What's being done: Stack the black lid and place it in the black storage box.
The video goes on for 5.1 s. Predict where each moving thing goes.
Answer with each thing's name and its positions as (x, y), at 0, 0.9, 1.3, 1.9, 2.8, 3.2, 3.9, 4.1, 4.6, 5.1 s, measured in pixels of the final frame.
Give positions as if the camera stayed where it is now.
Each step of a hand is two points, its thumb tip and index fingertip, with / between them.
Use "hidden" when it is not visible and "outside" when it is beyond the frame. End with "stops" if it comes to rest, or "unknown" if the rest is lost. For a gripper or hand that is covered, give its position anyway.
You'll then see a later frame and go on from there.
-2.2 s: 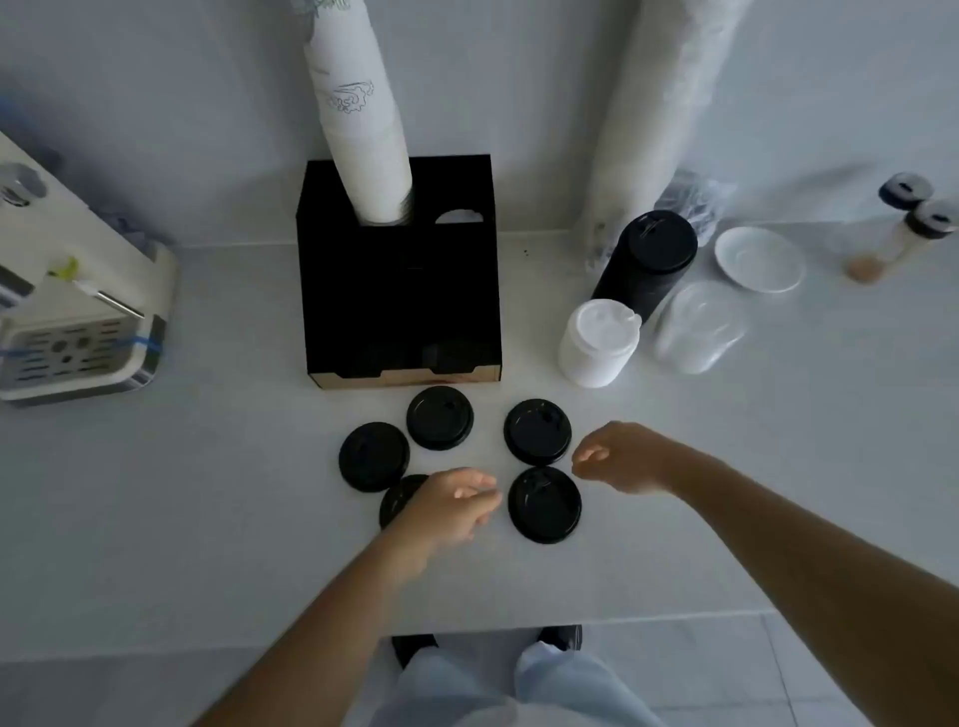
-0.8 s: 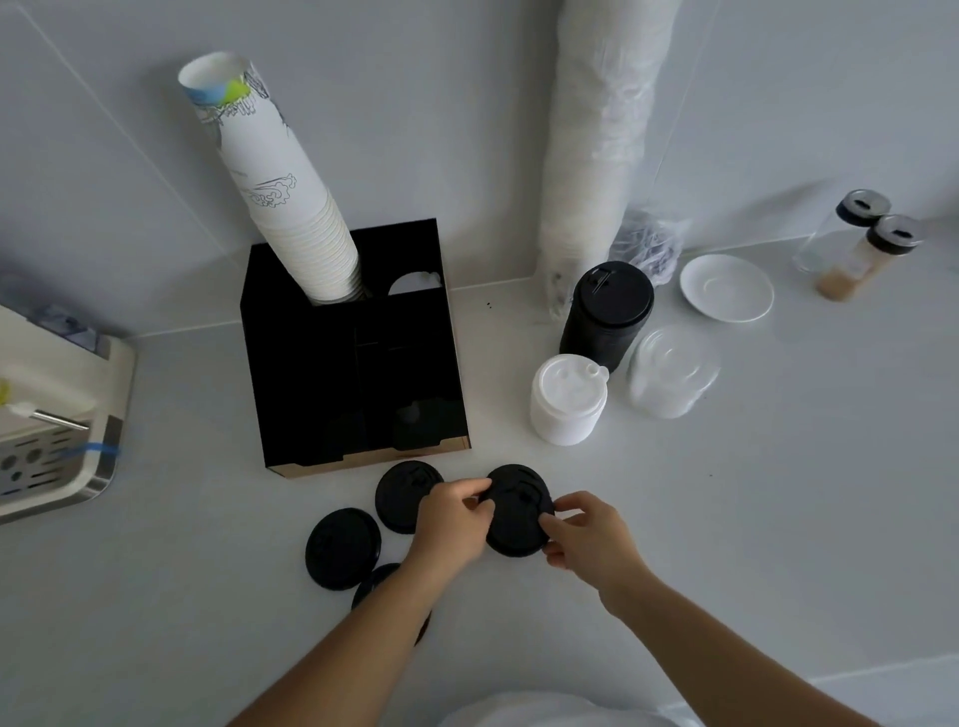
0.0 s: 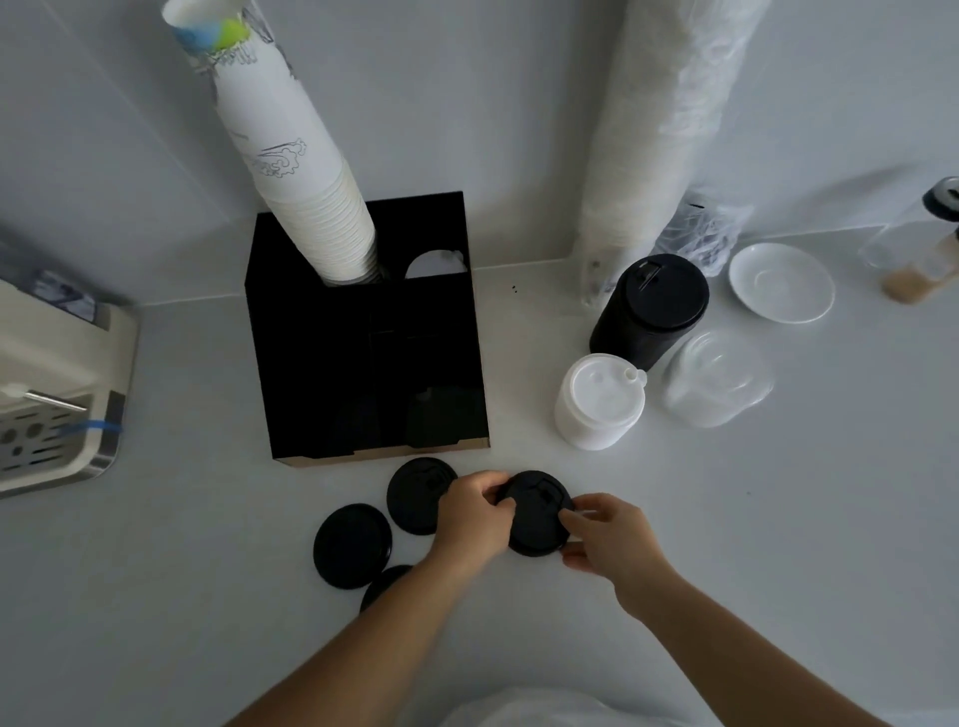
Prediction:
black cup lid: (535, 513) (362, 562) (387, 616) (394, 619) (380, 608) (353, 566) (333, 552) (318, 555) (360, 563) (414, 506)
left hand: (508, 499)/(505, 471) (328, 584)/(321, 549) (354, 630)/(356, 596) (364, 626)/(366, 645) (364, 632)/(348, 609) (330, 593)/(330, 580) (318, 583)/(317, 584) (295, 586)/(294, 565) (326, 568)/(323, 539) (390, 485)/(396, 464)
right hand: (561, 517)/(564, 513) (390, 538)/(393, 516) (406, 584)/(408, 568) (419, 585)/(417, 594) (405, 584)/(399, 561) (359, 531)/(350, 518) (344, 517)/(345, 512) (328, 529)/(325, 511) (388, 563)/(395, 527) (438, 518)/(450, 509)

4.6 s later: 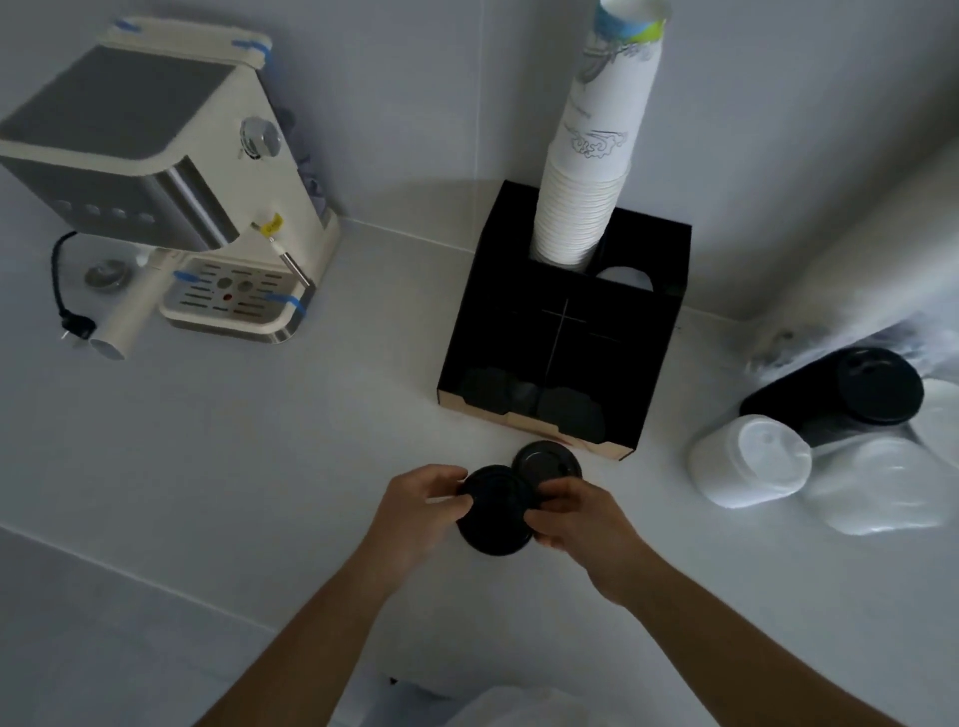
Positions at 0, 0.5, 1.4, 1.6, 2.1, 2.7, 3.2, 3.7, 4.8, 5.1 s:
black cup lid: (496, 510) (547, 484) (546, 478) (547, 480) (538, 485) (529, 451) (510, 398) (505, 367) stops
left hand: (468, 501)/(467, 475) (541, 454)/(545, 438) (539, 438)/(542, 430) (538, 440)/(537, 432) (530, 460)/(523, 443) (503, 456)/(498, 430) (481, 410)/(476, 393) (475, 374)/(482, 372) (440, 306)/(474, 337) (441, 306)/(463, 342)
right hand: (524, 521)/(532, 492) (572, 502)/(575, 500) (576, 477)/(576, 482) (571, 479)/(576, 487) (566, 492)/(569, 502) (557, 459)/(564, 437) (527, 374)/(530, 369) (510, 353)/(505, 335) (494, 367)/(503, 327) (494, 350)/(504, 353)

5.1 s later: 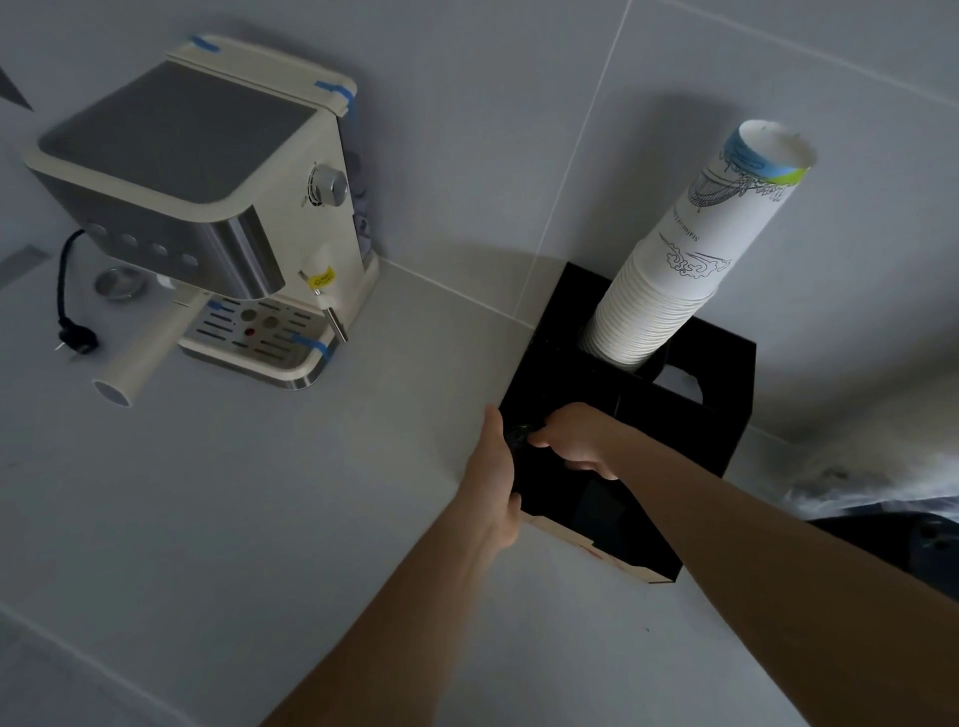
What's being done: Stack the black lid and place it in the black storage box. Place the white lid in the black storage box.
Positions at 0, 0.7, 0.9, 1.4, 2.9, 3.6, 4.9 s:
stack of white lids: (798, 628) (798, 628) (798, 628) (798, 628) (819, 620) (820, 620) (885, 580)
left hand: (492, 398)/(501, 430) (479, 477)/(507, 473) (498, 508)/(526, 500) (634, 600)/(650, 601) (827, 595)/(773, 562) (809, 599)/(819, 600) (894, 587)/(829, 530)
right hand: (532, 442)/(540, 443) (679, 465)/(639, 463) (780, 565)/(731, 547) outside (856, 640)/(833, 631) (851, 646)/(835, 625) (948, 625)/(880, 556)

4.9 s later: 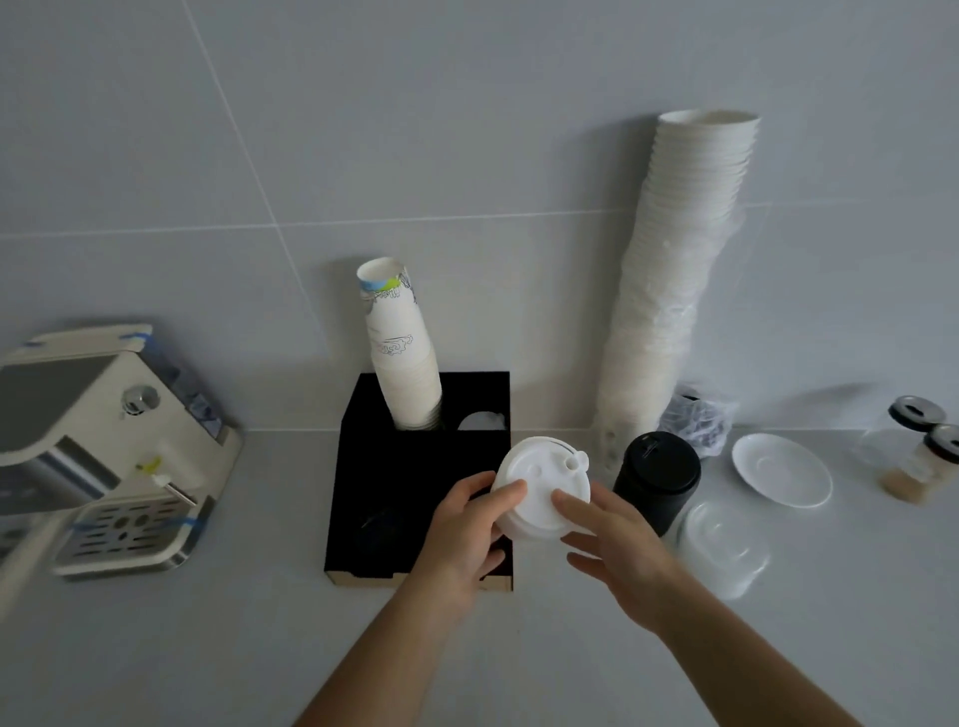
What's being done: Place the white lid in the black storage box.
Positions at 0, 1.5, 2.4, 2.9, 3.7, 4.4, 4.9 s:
stack of white lids: (541, 487) (480, 378) (475, 396) stops
left hand: (524, 487)/(509, 472) (473, 371)/(469, 378) (462, 395)/(451, 392) (463, 398)/(456, 402) (464, 420)/(461, 405) (431, 405)/(437, 399) (413, 482)/(435, 472)
right hand: (548, 494)/(550, 474) (495, 366)/(491, 357) (488, 377)/(491, 378) (493, 394)/(493, 373) (491, 394)/(489, 376) (513, 371)/(507, 369) (627, 435)/(595, 439)

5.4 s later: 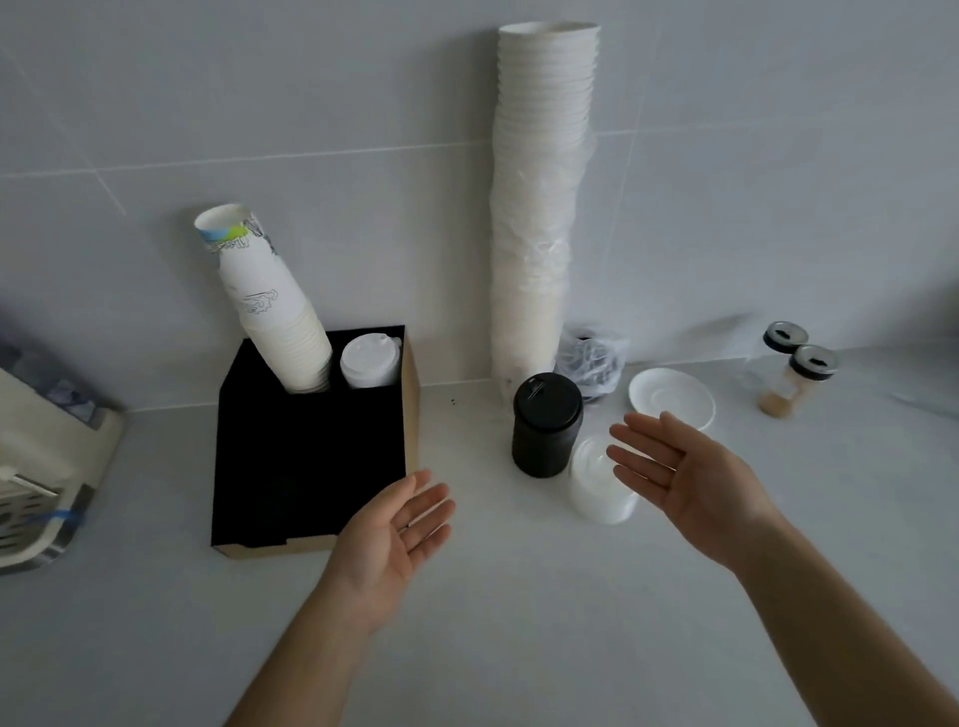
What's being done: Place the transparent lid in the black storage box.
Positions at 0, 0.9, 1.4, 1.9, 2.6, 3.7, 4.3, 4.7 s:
stack of transparent lids: (601, 480) (607, 481) (608, 478) (597, 491) (523, 514) (342, 481) (351, 471) (361, 477)
left hand: (413, 482)/(434, 477) (603, 468)/(593, 469) (598, 469)/(595, 466) (583, 479)/(582, 478) (485, 515)/(485, 502) (311, 503)/(309, 510) (325, 466)/(339, 483) (337, 479)/(345, 491)
right hand: (656, 420)/(625, 423) (621, 457)/(620, 453) (623, 459)/(619, 460) (620, 476)/(618, 479) (542, 503)/(541, 494) (351, 470)/(346, 453) (350, 457)/(349, 455) (367, 461)/(371, 443)

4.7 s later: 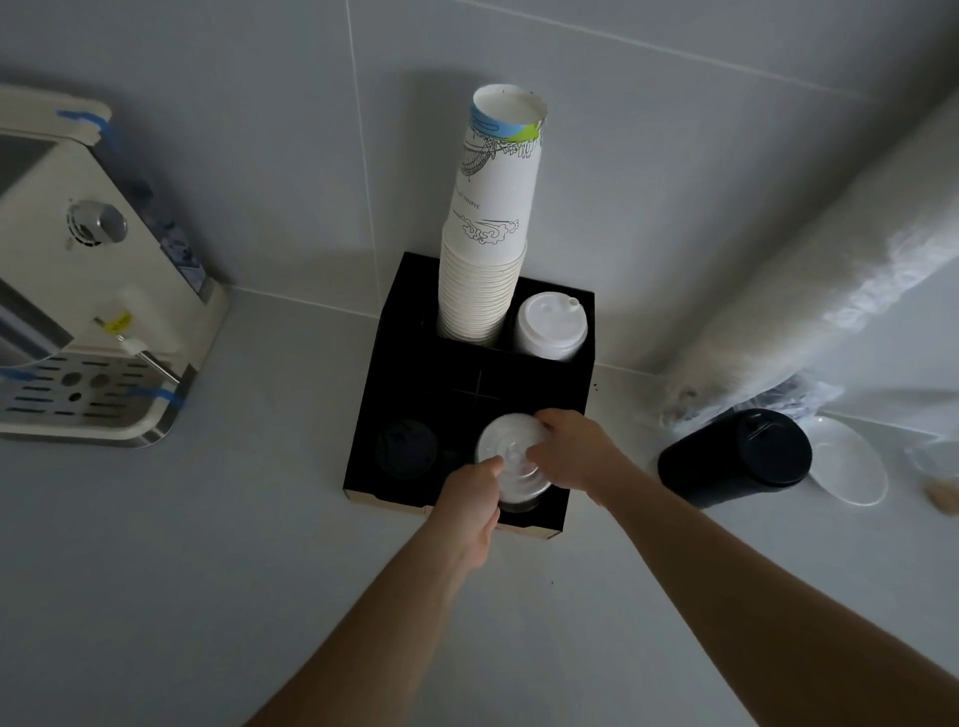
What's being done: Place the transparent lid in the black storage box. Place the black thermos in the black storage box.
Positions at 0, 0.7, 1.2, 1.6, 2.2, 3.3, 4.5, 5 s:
black thermos-shaped lid stack: (734, 457) (734, 457) (734, 457) (734, 457) (734, 457) (753, 460) (724, 486) (562, 487)
left hand: (500, 460)/(489, 467) (517, 447)/(501, 455) (513, 451)/(509, 452) (494, 488)/(497, 476) (661, 465)/(664, 460) (716, 455)/(693, 474) (640, 494)/(642, 502) (483, 516)/(494, 508)
right hand: (538, 449)/(530, 422) (562, 437)/(583, 407) (589, 444)/(593, 425) (695, 448)/(690, 426) (832, 456)/(839, 441) (789, 431)/(769, 426) (793, 457)/(757, 451) (612, 445)/(581, 439)

